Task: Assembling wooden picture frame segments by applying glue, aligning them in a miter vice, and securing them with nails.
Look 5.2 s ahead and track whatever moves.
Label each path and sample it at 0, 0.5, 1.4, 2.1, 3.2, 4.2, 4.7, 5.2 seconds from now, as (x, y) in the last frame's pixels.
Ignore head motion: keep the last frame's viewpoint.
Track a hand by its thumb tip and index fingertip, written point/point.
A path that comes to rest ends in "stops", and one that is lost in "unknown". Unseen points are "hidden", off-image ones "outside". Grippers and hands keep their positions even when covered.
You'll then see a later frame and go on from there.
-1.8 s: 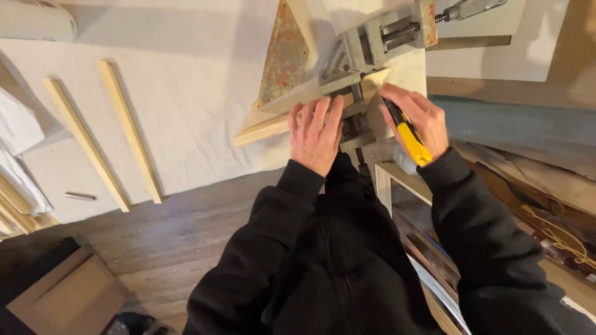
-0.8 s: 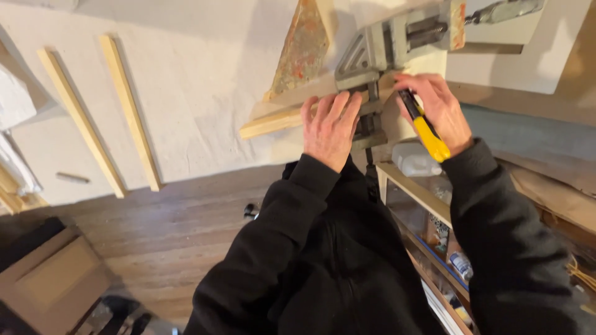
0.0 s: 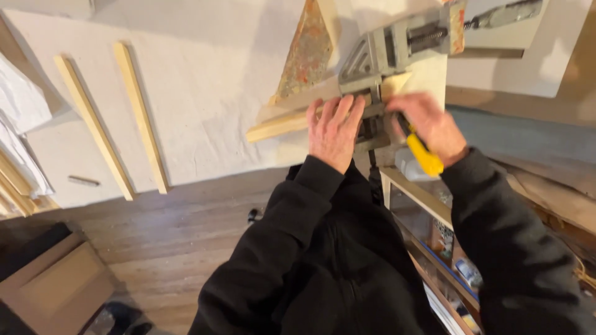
yellow and black utility knife: (416, 144) (416, 140) (442, 201) (188, 197) (208, 149) stops
white glue bottle with brown nozzle: (45, 6) (45, 6) (45, 6) (45, 6) (45, 6) (118, 91) (184, 181) (101, 116)
L-shaped wooden frame half: (142, 119) (142, 119) (142, 119) (142, 119) (144, 180) (122, 316) outside outside
left hand: (354, 122)/(360, 99) (355, 120)/(359, 99) (362, 202)/(360, 189) (187, 253)/(207, 260) (155, 196)/(127, 184) (135, 267)/(114, 266) (118, 296)/(84, 297) (137, 304)/(98, 303)
right hand: (400, 109)/(396, 98) (397, 118)/(391, 103) (408, 200)/(403, 182) (205, 214)/(183, 208) outside/(29, 44) (113, 151)/(79, 84) (155, 213)/(149, 158) (47, 187)/(92, 64)

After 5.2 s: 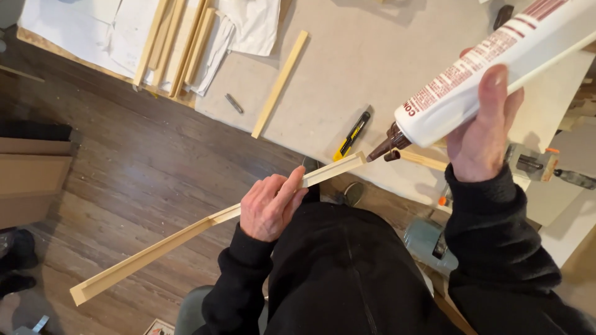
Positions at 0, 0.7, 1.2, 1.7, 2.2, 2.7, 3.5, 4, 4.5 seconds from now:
white glue bottle with brown nozzle: (489, 74) (482, 84) (478, 88) (479, 88) (418, 112) (368, 115) (370, 109) (374, 108) (374, 103)
L-shaped wooden frame half: (233, 212) (235, 209) (234, 209) (235, 209) (279, 190) (313, 185) (312, 183) stops
left hand: (303, 190)/(301, 168) (307, 191)/(305, 168) (307, 190)/(305, 167) (308, 191)/(306, 168) (346, 172)/(349, 166) (376, 167)/(387, 148) (380, 168)/(388, 147) (383, 170)/(389, 149) (384, 172)/(388, 151)
right hand: (493, 83)/(492, 54) (492, 87)/(484, 77) (492, 91)/(490, 78) (492, 91)/(488, 79) (466, 124)/(429, 102) (386, 130)/(367, 99) (384, 124)/(373, 86) (390, 122)/(386, 88) (391, 119)/(395, 81)

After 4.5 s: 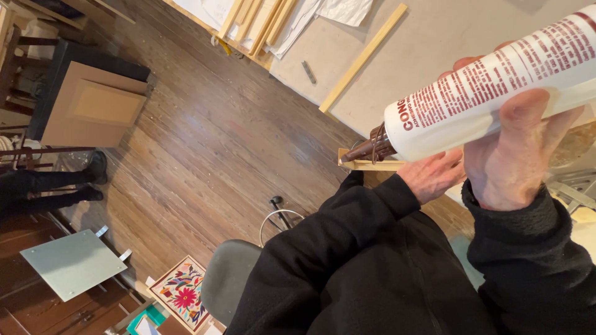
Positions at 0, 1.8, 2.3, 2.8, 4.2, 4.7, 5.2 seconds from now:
white glue bottle with brown nozzle: (489, 91) hidden hidden outside outside outside (541, 100)
L-shaped wooden frame half: (377, 166) (403, 75) stops
L-shaped wooden frame half: (363, 58) (363, 58) (380, 54) (233, 84) (264, 156) (262, 162) (376, 179)
left hand: (459, 176)/(471, 154) (432, 152)/(448, 132) (375, 75)/(375, 53) (229, 98)/(232, 80) (365, 172)/(350, 147) (368, 176)/(353, 151) (444, 207)/(461, 178)

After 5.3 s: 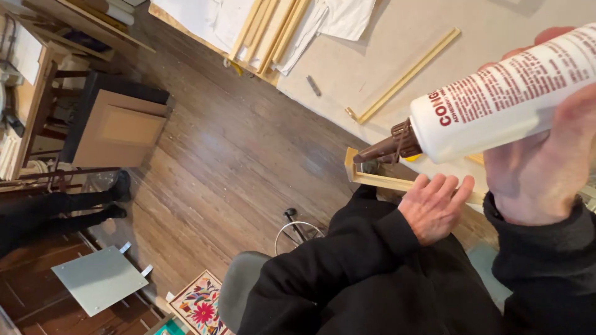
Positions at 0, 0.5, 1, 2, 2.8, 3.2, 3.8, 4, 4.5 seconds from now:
white glue bottle with brown nozzle: (503, 98) (498, 100) (502, 98) outside outside stops
L-shaped wooden frame half: (384, 182) (387, 180) (387, 180) (223, 195) (290, 168) (365, 248) (414, 289) stops
left hand: (452, 207)/(468, 177) (454, 206)/(471, 178) (456, 209)/(472, 180) (283, 185)/(280, 158) (361, 195)/(373, 169) (439, 275)/(454, 250) (481, 315)/(513, 298) stops
right hand: (583, 112)/(537, 75) (570, 115)/(532, 71) (573, 115)/(546, 61) (422, 1)/outside (502, 229)/(493, 198) outside/(591, 323) outside outside outside

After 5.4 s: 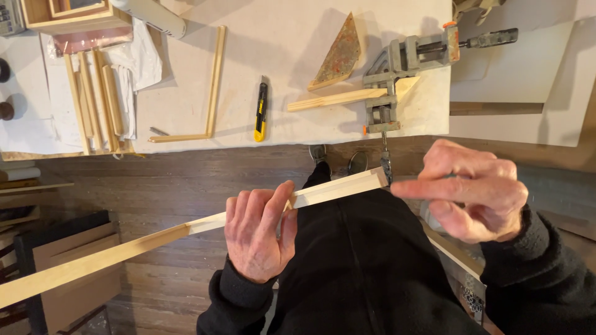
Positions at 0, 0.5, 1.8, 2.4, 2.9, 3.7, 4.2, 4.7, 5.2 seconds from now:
L-shaped wooden frame half: (207, 223) (206, 226) (268, 157) (251, 183) (244, 184) stops
left hand: (290, 207)/(287, 181) (288, 209)/(287, 181) (89, 168)/(62, 135) (315, 185)/(348, 150) (307, 194)/(341, 157) (310, 198)/(345, 158) stops
right hand: (429, 198)/(407, 188) (420, 202)/(399, 196) (373, 110)/(393, 41) (404, 160)/(407, 118) (402, 169)/(389, 151) (405, 169)/(390, 152) (424, 184)/(408, 175) (407, 175)/(389, 161) (412, 178)/(394, 158)

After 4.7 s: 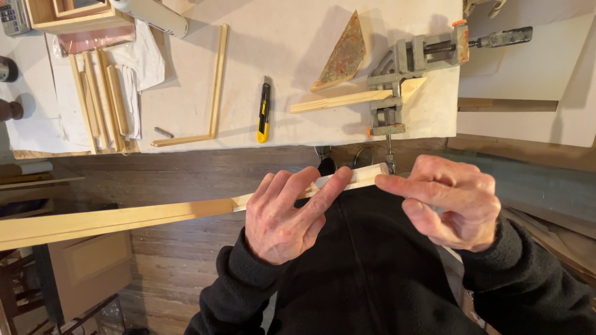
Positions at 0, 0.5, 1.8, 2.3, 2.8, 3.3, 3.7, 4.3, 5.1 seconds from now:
L-shaped wooden frame half: (218, 89) (218, 89) (218, 89) (218, 89) (218, 89) (225, 94) (207, 121) (152, 151) (148, 169)
L-shaped wooden frame half: (238, 203) (238, 204) (239, 201) (276, 142) (368, 7) outside outside outside outside
left hand: (312, 208)/(346, 171) (313, 209)/(347, 173) (313, 208)/(346, 169) (362, 201)/(394, 196) (253, 114)/(230, 87) (241, 76)/(221, 60) (228, 79)/(223, 62) (241, 154)/(241, 122) (242, 174)/(243, 140)
right hand: (410, 190)/(391, 175) (415, 193)/(396, 174) (433, 198)/(408, 181) (349, 127)/(333, 81) (377, 32)/outside (423, 1)/outside (410, 8)/outside (322, 122)/(305, 107) (323, 154)/(308, 149)

